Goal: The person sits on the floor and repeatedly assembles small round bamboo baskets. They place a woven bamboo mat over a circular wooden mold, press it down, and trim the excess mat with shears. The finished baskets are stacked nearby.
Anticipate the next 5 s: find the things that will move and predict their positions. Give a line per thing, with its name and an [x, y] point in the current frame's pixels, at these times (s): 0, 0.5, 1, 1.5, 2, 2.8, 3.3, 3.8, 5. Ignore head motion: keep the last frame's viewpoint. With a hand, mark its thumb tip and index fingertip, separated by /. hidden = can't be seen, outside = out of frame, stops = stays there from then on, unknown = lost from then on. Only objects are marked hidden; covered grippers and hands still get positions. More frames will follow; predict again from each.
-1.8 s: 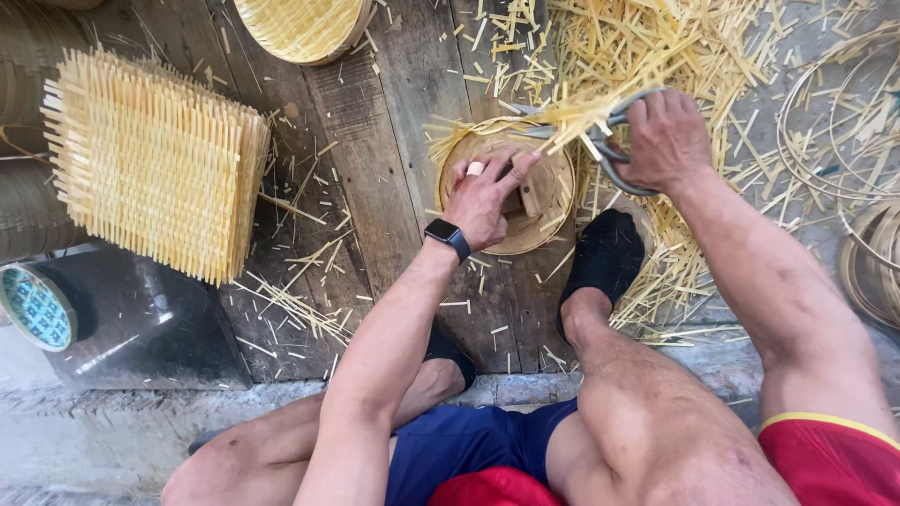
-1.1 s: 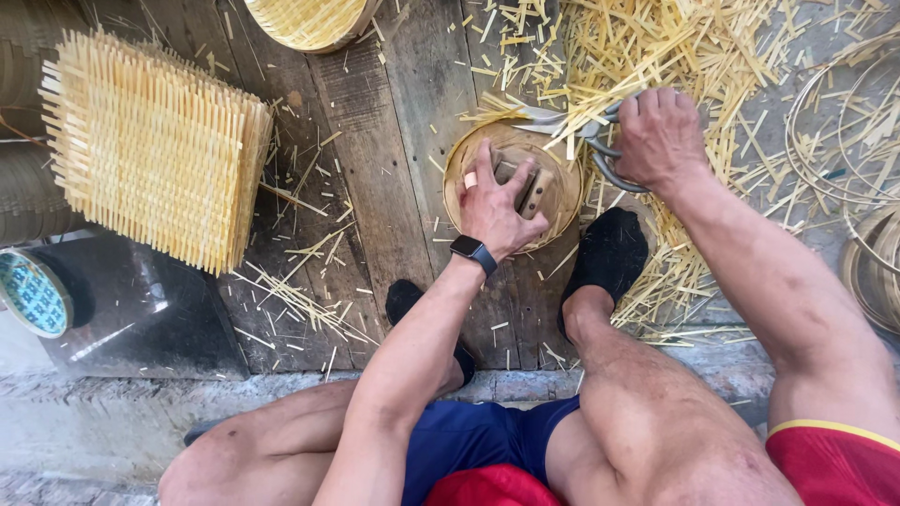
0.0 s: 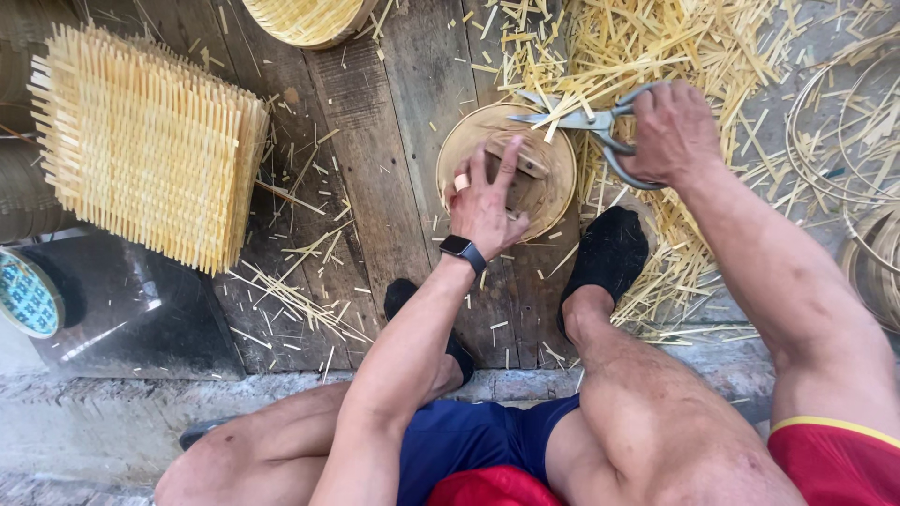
large metal shears: [599, 121] [690, 81] stops
round woven bamboo basket: [506, 173] [515, 172] [524, 175] [523, 175] [522, 172] [519, 173] [522, 149] [530, 139] [483, 130]
circular wooden mold: [508, 174] [514, 176] [524, 179] [520, 180] [519, 168] [518, 174] [531, 166] [535, 151] [687, 143]
left hand: [526, 224]/[521, 138] [512, 139]/[481, 94] [531, 111]/[527, 104] [459, 162]/[456, 159] [459, 174]/[458, 166] [489, 223]/[492, 215] [494, 162]/[482, 124] [484, 102]/[486, 117] [468, 221]/[485, 193]
right hand: [623, 136]/[657, 114] [670, 131]/[710, 105] [580, 149]/[586, 148] [580, 183]/[586, 179] [580, 183]/[575, 181] [563, 205]/[574, 203] [504, 219]/[576, 128] [511, 205]/[566, 119] [664, 159]/[728, 97]

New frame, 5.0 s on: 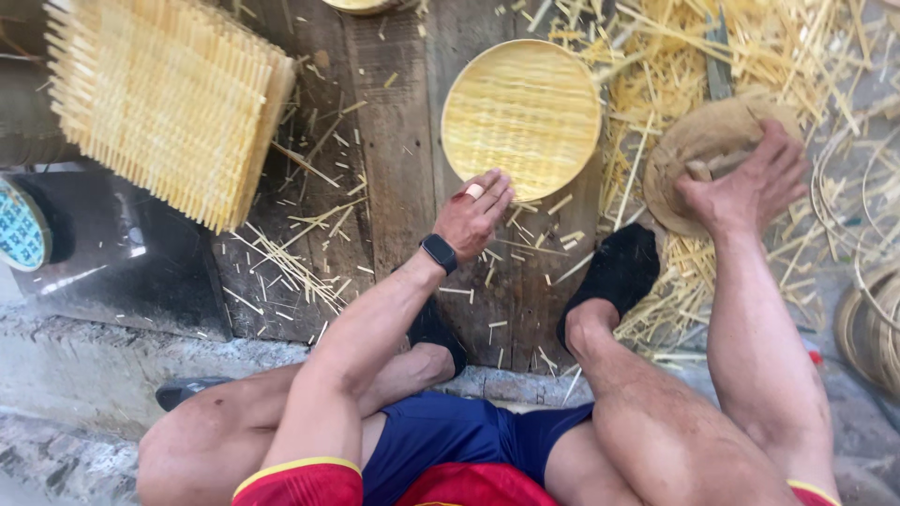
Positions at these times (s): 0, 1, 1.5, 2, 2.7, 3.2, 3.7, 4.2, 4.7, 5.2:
round woven bamboo basket: [522, 121] outside outside stops
circular wooden mold: [720, 166] [728, 167] [597, 157] [536, 160] [537, 152] [537, 152] [537, 152] hidden hidden hidden
square woven bamboo mat: [157, 101] [157, 101] [157, 101] [157, 101] [157, 101] [171, 98] [365, 62] [542, 145] [555, 134] [554, 156]
left hand: [487, 211]/[509, 186] [388, 6]/outside [524, 129]/[527, 118] [329, 129]/[266, 78] [243, 165]/[205, 134] [242, 166]/[224, 148] [352, 172]/[359, 135] [470, 163]/[449, 138] [470, 153]/[457, 131] [415, 119]/[383, 95]
right hand: [689, 181]/[764, 128] [696, 184]/[779, 127] [696, 137]/[658, 118] [617, 163]/[607, 162] [628, 174]/[611, 184] [625, 177]/[614, 182] [671, 149]/[635, 148] [612, 167]/[619, 153] [776, 165]/[821, 153] outside

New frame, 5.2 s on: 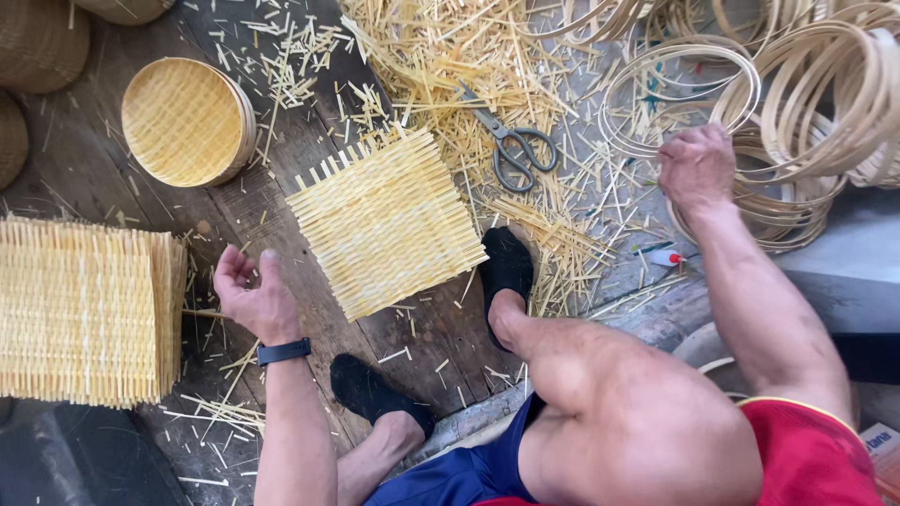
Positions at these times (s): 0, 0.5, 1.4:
thin bamboo hoop: [681, 98] [752, 72] [418, 263]
left hand: [270, 250]/[237, 246] [341, 245]/[333, 230] [313, 243]/[320, 273]
right hand: [661, 147]/[662, 154] [780, 108]/[781, 100] [434, 179]/[470, 212]

